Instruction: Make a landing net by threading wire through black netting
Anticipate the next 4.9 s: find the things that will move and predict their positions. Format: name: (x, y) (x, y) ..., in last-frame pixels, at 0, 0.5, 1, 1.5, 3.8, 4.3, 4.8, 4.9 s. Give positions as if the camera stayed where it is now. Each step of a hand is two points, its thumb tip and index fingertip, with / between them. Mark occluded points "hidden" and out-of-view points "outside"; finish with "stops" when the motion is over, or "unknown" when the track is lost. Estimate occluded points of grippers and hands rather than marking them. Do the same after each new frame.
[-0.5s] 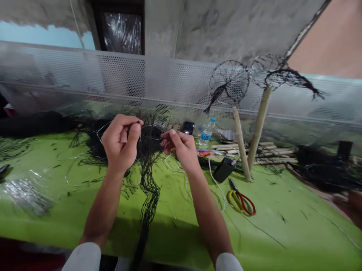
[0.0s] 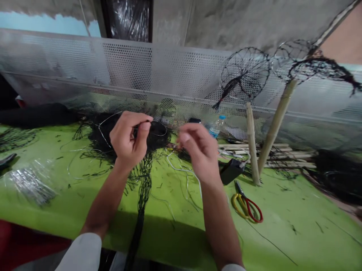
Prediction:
black netting strip: (145, 182) (167, 173) (174, 163) (160, 161) (163, 223) (160, 208) (162, 194) (161, 194)
left hand: (146, 122)/(153, 120) (159, 124)/(170, 121) (167, 123)/(166, 128) (108, 99)/(110, 105) (102, 155)/(104, 148) (170, 183)/(178, 151) (174, 169)/(170, 149) (176, 166)/(173, 144)
right hand: (180, 135)/(181, 127) (185, 128)/(176, 128) (212, 123)/(212, 124) (221, 127)/(229, 118) (187, 176)/(192, 165) (169, 167)/(170, 163) (171, 154)/(169, 145) (172, 155)/(170, 142)

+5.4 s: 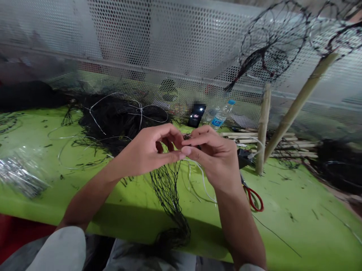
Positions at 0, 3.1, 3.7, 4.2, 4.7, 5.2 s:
black netting strip: (169, 197) (107, 194) (106, 207) (103, 200) (117, 191) (120, 181)
left hand: (188, 159)/(182, 149) (108, 178)/(108, 182) (151, 176)/(149, 180) (131, 153)/(135, 157) (149, 149)/(152, 154) (150, 142)/(148, 147)

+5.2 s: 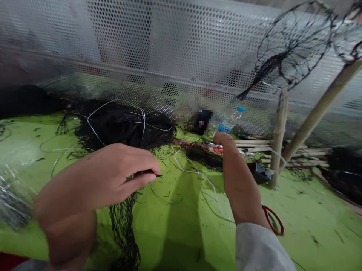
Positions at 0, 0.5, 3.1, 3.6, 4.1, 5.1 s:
black netting strip: (123, 226) (119, 236) outside stops
green-handled pliers: hidden hidden hidden hidden (191, 209) (198, 163)
left hand: (161, 172)/(158, 176) (152, 177)/(150, 184) unknown
right hand: (211, 141)/(215, 138) (213, 139)/(216, 135) (299, 142)/(311, 147) (265, 161)/(261, 155) (241, 152)/(227, 147) (156, 184)/(154, 165)

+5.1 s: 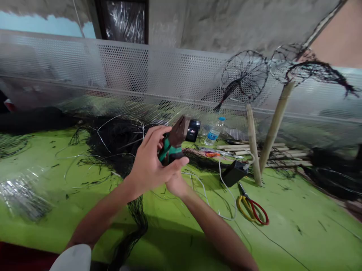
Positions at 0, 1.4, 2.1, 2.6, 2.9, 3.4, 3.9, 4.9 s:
green-handled pliers: (173, 143) (179, 151) (171, 154) (171, 149) (170, 148) (169, 143) (201, 140) hidden
thin silver wire: hidden (167, 156) (158, 151) (156, 144) (157, 140) (157, 136) (159, 137) (178, 159)
left hand: (183, 154)/(173, 131) (160, 153)/(159, 153) (155, 154)/(160, 158) (157, 149)/(159, 153) (158, 144)/(159, 147) (156, 140)/(156, 141) (148, 140)/(151, 141) (170, 163)/(175, 160)
right hand: (152, 169)/(151, 157) (168, 162)/(168, 145) (176, 164)/(171, 137) (176, 160)/(173, 144) (173, 157)/(170, 147) (173, 152)/(171, 134) (199, 145)/(202, 141) (182, 163)/(181, 167)

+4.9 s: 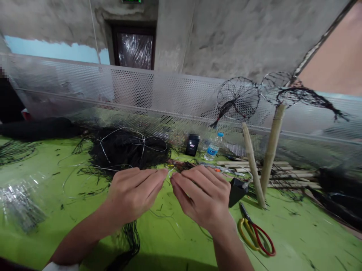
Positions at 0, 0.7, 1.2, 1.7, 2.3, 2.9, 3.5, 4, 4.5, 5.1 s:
black netting strip: (130, 239) (130, 239) (130, 239) (130, 239) (130, 239) (115, 259) (143, 251) (150, 270) outside outside
thin silver wire: (170, 172) (199, 169) (201, 171) (171, 179) (157, 208) (143, 194) (168, 187) (160, 220) (159, 218) (171, 192)
left hand: (163, 177)/(167, 173) (179, 179)/(183, 181) (209, 189)/(213, 185) (137, 176)/(146, 175) (121, 190)/(123, 183) (118, 210)/(112, 198) (134, 215)/(127, 203) (145, 234)/(147, 216) (143, 236)/(143, 238) (159, 217)/(159, 220)
right hand: (174, 177)/(172, 181) (214, 170)/(213, 174) (212, 168)/(208, 171) (178, 179)/(176, 184) (160, 203)/(160, 207) (141, 190)/(143, 191) (174, 214)/(172, 218) (165, 233)/(163, 239) (169, 229)/(169, 236) (172, 203)/(173, 212)

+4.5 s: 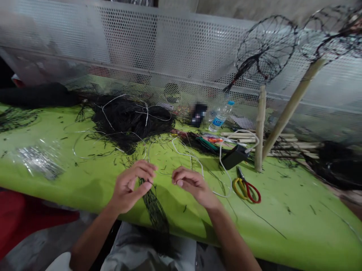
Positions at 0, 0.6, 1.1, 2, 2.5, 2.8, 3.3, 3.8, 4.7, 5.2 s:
black netting strip: (153, 203) (149, 202) (160, 184) (167, 181) (176, 181) (170, 183) (168, 184) (164, 178) stops
thin silver wire: (165, 173) (177, 153) (190, 141) (195, 143) (197, 143) (197, 144) (207, 149) (197, 145) (194, 139) (191, 139)
left hand: (152, 183)/(152, 185) (166, 169)/(166, 172) (181, 139)/(179, 142) (183, 146)/(192, 138) (188, 145)/(194, 147) (187, 146)/(192, 147) (184, 148)/(190, 148) (176, 141)/(184, 138) (179, 140)/(186, 136) (182, 142)/(189, 138)
right hand: (175, 181)/(174, 186) (178, 161)/(179, 169) (193, 147)/(193, 158) (201, 150)/(199, 158) (199, 150)/(195, 158) (197, 150)/(195, 158) (217, 127)/(212, 130) unknown

